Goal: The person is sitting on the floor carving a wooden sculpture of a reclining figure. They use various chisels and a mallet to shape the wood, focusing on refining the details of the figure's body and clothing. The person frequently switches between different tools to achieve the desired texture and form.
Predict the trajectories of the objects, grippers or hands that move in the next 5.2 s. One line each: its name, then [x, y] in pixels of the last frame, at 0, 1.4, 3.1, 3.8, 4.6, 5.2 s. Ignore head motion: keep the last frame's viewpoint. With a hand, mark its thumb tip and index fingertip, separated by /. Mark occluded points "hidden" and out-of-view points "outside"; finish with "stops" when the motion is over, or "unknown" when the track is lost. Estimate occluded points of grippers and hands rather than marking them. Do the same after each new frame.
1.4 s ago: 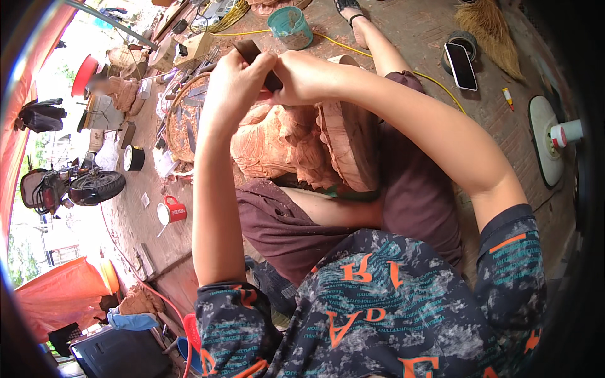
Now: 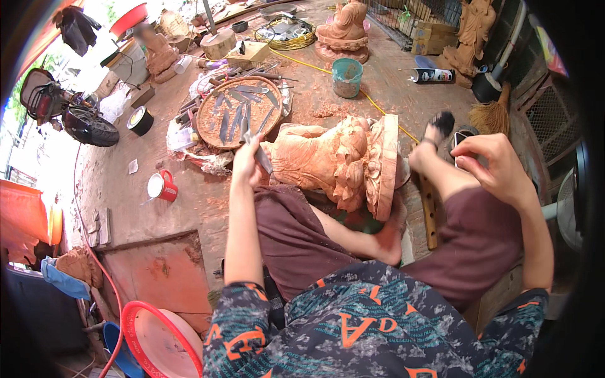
carved wooden Buddha statue: [331, 163] [336, 160] [342, 163] [351, 173] [344, 183] [346, 182]
wide flat steel scraper blade: [259, 154] hidden [349, 118] [369, 121] [372, 105] [381, 106]
left hand: [255, 136]/[261, 136] [221, 128]/[217, 131] [361, 121]/[360, 126] [368, 128]/[369, 126] [369, 121]/[364, 118] [374, 126]/[369, 127]
right hand: [458, 164]/[458, 157] [397, 222]/[380, 219] [399, 221]/[379, 219] [401, 141]/[395, 108] [369, 131]/[368, 117] [384, 124]/[376, 123]

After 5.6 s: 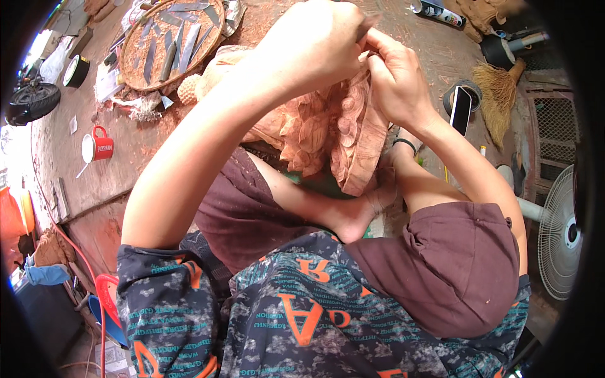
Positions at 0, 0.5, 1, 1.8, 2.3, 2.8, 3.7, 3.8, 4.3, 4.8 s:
carved wooden Buddha statue: [304, 125] [305, 120] [306, 122] [307, 119] [308, 120] [310, 117] [312, 111] [312, 111] [321, 114] [337, 115]
wide flat steel scraper blade: [369, 26] [371, 32] [375, 24] hidden hidden hidden hidden [377, 16] [388, 11] [332, 49]
left hand: [357, 52]/[347, 49] [351, 50]/[337, 41] [357, 44]/[348, 37] [351, 48]/[337, 40] [351, 43]/[341, 36] [356, 43]/[346, 34] [365, 29]/[350, 29] [364, 24]/[346, 23] [379, 31]/[359, 31] [352, 60]/[359, 55]
right hand: [372, 56]/[353, 43] [354, 65]/[355, 49] [358, 52]/[358, 45] [346, 42]/[363, 50] [349, 44]/[358, 47] [347, 40]/[359, 43] [358, 46]/[354, 37] [358, 49]/[356, 40] [360, 49]/[354, 38] [376, 64]/[352, 48]

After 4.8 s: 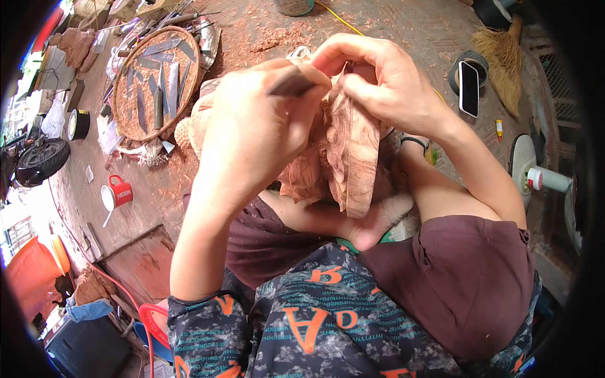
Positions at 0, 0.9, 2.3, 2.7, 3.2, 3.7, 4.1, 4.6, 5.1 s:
carved wooden Buddha statue: [317, 146] [281, 115] [300, 141] [287, 133] [287, 136] [286, 120] stops
wide flat steel scraper blade: [291, 85] [291, 189] [293, 119] [308, 167] [284, 166] [287, 206] [311, 209] [299, 213] [279, 221]
left hand: [314, 91]/[322, 82] [309, 140]/[319, 132] [323, 113]/[323, 108] [325, 124]/[322, 123] [315, 129]/[315, 121] [308, 161]/[318, 149] [311, 175]/[324, 155] [311, 175]/[324, 161] [306, 181]/[319, 166]
right hand: [347, 81]/[318, 70] [334, 64]/[324, 65] [350, 66]/[338, 71] [348, 61]/[334, 67] [346, 60]/[335, 68] [346, 63]/[341, 72] [345, 67]/[337, 76] [347, 69]/[338, 75] [358, 71]/[350, 77]

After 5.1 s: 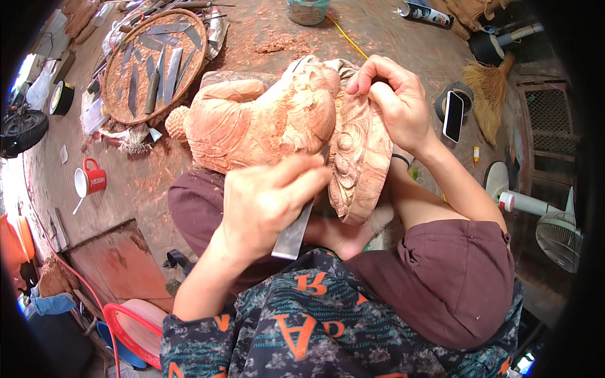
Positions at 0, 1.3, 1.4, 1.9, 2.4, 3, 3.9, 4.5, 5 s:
carved wooden Buddha statue: [285, 125] [272, 140] [272, 140] [279, 133] [283, 128] stops
wide flat steel scraper blade: [297, 222] [133, 89] [134, 88] [140, 84] stops
long narrow dark carving blade: [184, 71] [184, 71] [184, 71] [184, 71] [180, 61] [291, 118] [281, 121] [289, 119] [286, 115]
left hand: [312, 185]/[329, 171] [153, 77]/[148, 79] [151, 82]/[146, 80] [173, 77]/[172, 70] [188, 62]/[190, 54] unknown
right hand: [373, 86]/[365, 91] [369, 194]/[364, 187] [361, 194]/[361, 189] [346, 221]/[340, 218] [333, 223]/[327, 217] [308, 171]/[322, 175] stops

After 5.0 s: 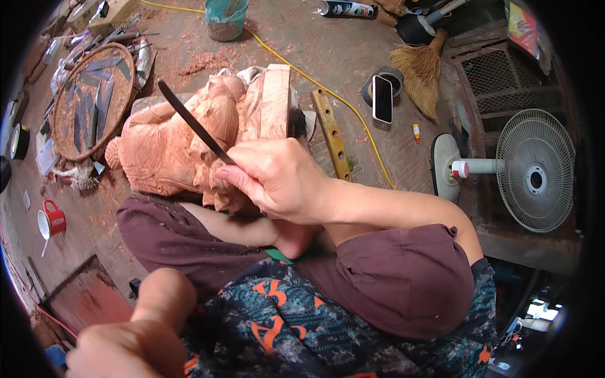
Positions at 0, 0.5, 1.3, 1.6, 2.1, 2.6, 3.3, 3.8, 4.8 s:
long narrow dark carving blade: [198, 126] [192, 127] [200, 126] [196, 129] [193, 125] [193, 124] [181, 156] [222, 189] [219, 190]
right hand: [219, 176]/[240, 175] [217, 178]/[241, 176] [221, 175]/[240, 176] [222, 178]/[244, 177] [220, 178]/[243, 176] [219, 176]/[244, 176] [251, 158]/[249, 142] [282, 221]/[278, 215] [273, 224]/[269, 217]

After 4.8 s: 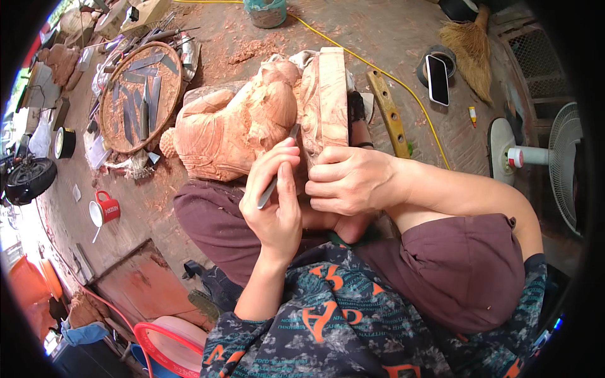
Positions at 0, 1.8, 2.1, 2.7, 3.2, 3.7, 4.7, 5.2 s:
carved wooden Buddha statue: [257, 121] [261, 118] [260, 114] [265, 115] [268, 113] [260, 114] stops
long narrow dark carving blade: [277, 170] [284, 180] [271, 175] [259, 147] [264, 163] [273, 171] [286, 173] [273, 151]
left hand: [288, 149]/[295, 144] [292, 155]/[299, 146] [277, 156]/[287, 148] [270, 142]/[278, 129] [271, 149]/[280, 141] [279, 154]/[285, 144] [295, 148]/[299, 141] [285, 144]/[291, 137]
right hand: [331, 204]/[327, 197] [334, 205]/[326, 198] [332, 202]/[325, 196] [332, 201]/[325, 196] [333, 201]/[327, 197] [332, 199]/[326, 193] [348, 196]/[338, 192] [343, 194]/[337, 192]

